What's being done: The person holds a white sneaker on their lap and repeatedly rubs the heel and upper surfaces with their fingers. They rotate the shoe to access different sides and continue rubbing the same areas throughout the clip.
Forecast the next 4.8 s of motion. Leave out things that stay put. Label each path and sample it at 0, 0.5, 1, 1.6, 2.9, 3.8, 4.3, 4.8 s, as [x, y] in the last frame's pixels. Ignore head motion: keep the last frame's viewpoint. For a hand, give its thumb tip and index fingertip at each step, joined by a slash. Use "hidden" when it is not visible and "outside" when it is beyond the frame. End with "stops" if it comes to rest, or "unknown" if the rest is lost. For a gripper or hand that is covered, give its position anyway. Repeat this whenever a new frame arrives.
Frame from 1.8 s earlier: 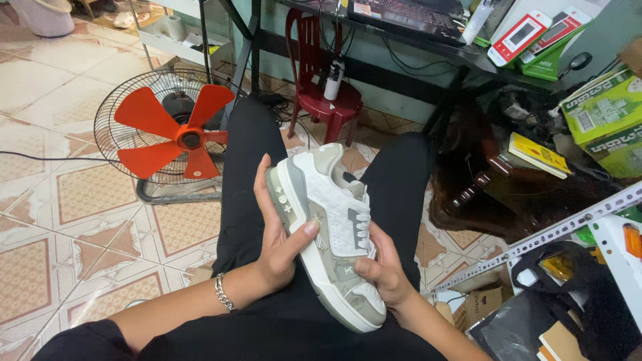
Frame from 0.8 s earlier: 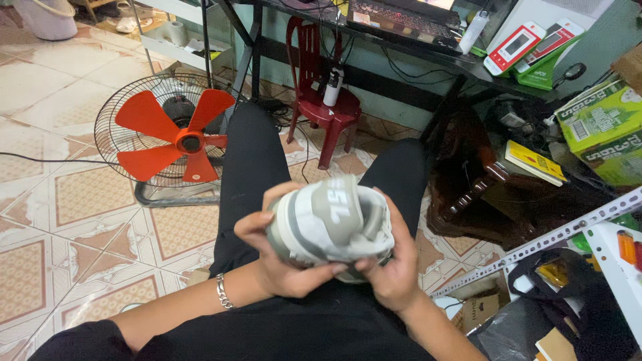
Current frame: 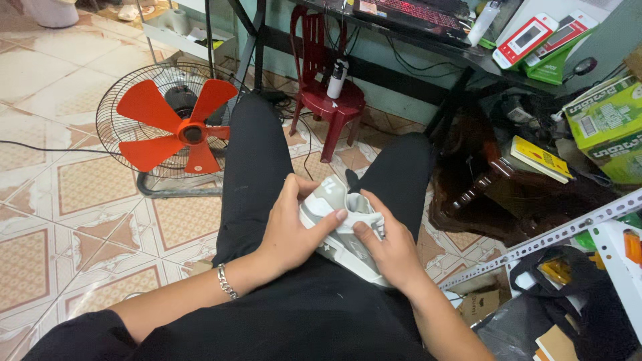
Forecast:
white and gray sneaker: [344, 226] [343, 230] [342, 230] [341, 231] [339, 236] [339, 235] [340, 237] [342, 239]
left hand: [346, 217]/[318, 191] [342, 210]/[323, 175] [340, 212]/[323, 175] [322, 188]/[324, 178] [319, 191]/[332, 186] [337, 212]/[333, 184] stops
right hand: [355, 224]/[366, 195] [353, 227]/[359, 196] [351, 231]/[359, 196] [357, 227]/[357, 197] [342, 247]/[356, 201] [340, 243]/[355, 202] [351, 239]/[352, 201] [364, 233]/[353, 203]

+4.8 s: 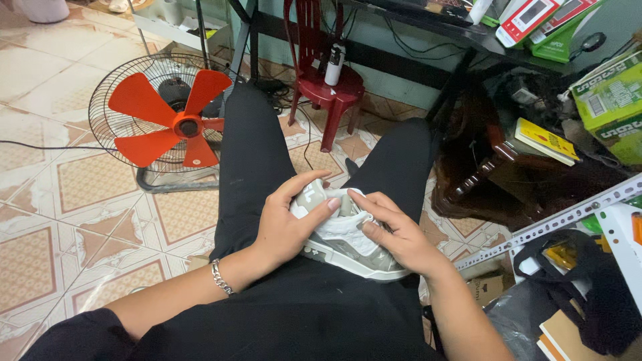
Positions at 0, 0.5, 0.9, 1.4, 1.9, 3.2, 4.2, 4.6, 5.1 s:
white and gray sneaker: [341, 231] [340, 230] [340, 229] [327, 215] stops
left hand: [339, 203]/[331, 173] [337, 202]/[332, 173] [306, 184]/[330, 173] [327, 213]/[332, 200] [335, 211]/[341, 200] [331, 198]/[320, 228] [345, 211]/[332, 229] [343, 220]/[329, 228] [341, 205]/[326, 228]
right hand: [363, 224]/[351, 193] [351, 226]/[352, 192] [354, 230]/[351, 193] [352, 219]/[356, 188] [346, 218]/[339, 216] [359, 211]/[342, 228] [350, 215]/[347, 233] [351, 221]/[341, 227] [343, 231]/[341, 227]

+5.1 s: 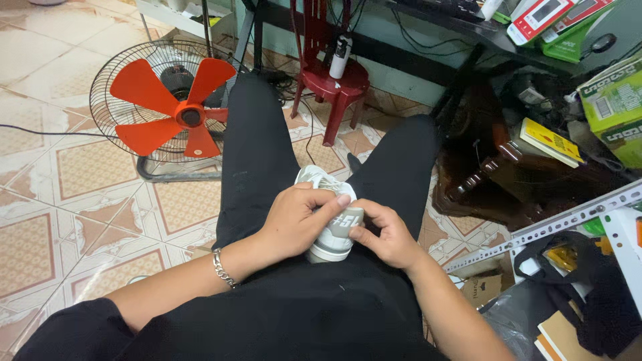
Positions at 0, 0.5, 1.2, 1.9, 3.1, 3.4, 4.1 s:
left hand: [346, 201]/[330, 224] [348, 221]/[340, 219] [351, 221]/[340, 220] [349, 220]/[340, 219] [346, 231]/[349, 210] [344, 215]/[353, 205] [345, 212]/[352, 209]
right hand: [347, 226]/[345, 223] [361, 214]/[348, 225] [353, 216]/[348, 227] [351, 224]/[347, 226] [351, 223]/[350, 224] [340, 241]/[350, 227] [334, 250]/[347, 228]

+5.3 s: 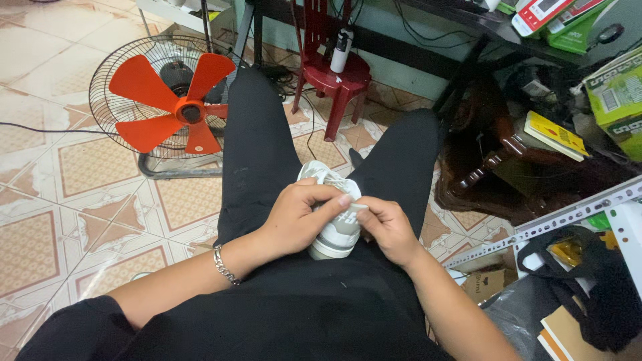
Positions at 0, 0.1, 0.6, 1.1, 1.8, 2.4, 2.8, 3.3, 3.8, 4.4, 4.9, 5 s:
left hand: [348, 200]/[351, 208] [343, 197]/[350, 211] [349, 200]/[345, 217] [343, 195]/[333, 219] [354, 209]/[342, 215] stops
right hand: [357, 210]/[351, 224] [351, 215]/[352, 226] [365, 209]/[352, 225] [367, 206]/[350, 223] [351, 223]/[348, 220] [352, 223]/[348, 220] [355, 221]/[346, 218] [359, 215]/[344, 213] [354, 220]/[343, 217] [354, 220]/[346, 217] [347, 231]/[346, 221] [344, 232]/[347, 222]

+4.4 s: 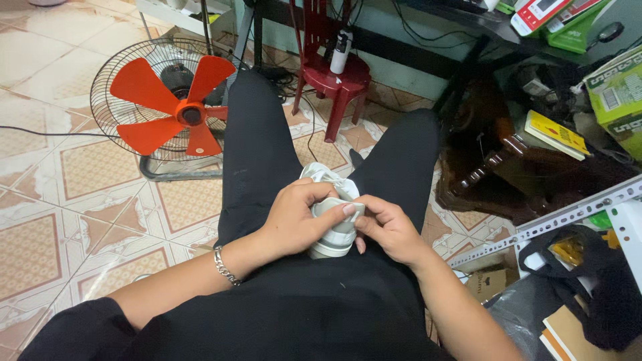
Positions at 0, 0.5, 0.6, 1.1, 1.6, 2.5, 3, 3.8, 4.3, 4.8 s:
left hand: [352, 209]/[335, 216] [351, 210]/[336, 216] [352, 211]/[337, 216] [351, 210]/[335, 218] [342, 200]/[331, 220] stops
right hand: [354, 221]/[345, 218] [347, 232]/[346, 222] [344, 233]/[347, 223] [349, 225]/[348, 227] [352, 217]/[351, 229] [360, 215]/[348, 226] [355, 222]/[347, 226] [344, 231]/[350, 231] [345, 233]/[352, 232] [338, 235]/[349, 231]

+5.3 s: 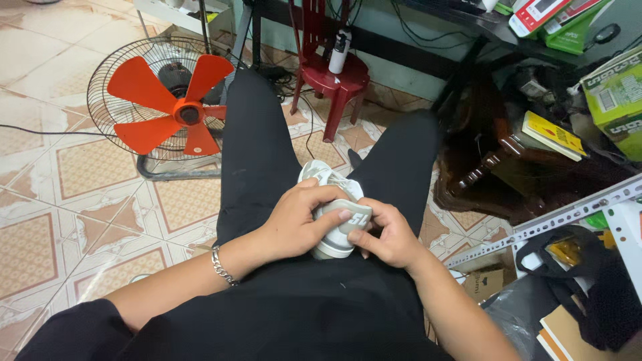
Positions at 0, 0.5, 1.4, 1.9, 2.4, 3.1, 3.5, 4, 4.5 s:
left hand: [351, 212]/[349, 211] [355, 231]/[350, 211] [348, 211]/[350, 214] [347, 221]/[350, 217] [341, 216]/[349, 213] [344, 223]/[353, 212] [348, 232]/[347, 219] [348, 237]/[346, 221] [344, 242]/[343, 224]
right hand: [348, 235]/[352, 229] [340, 250]/[352, 231] [342, 250]/[353, 231] [343, 244]/[351, 231] [362, 215]/[348, 226] [358, 221]/[342, 224] [355, 224]/[344, 230] [358, 219]/[345, 231] [354, 218]/[345, 233]

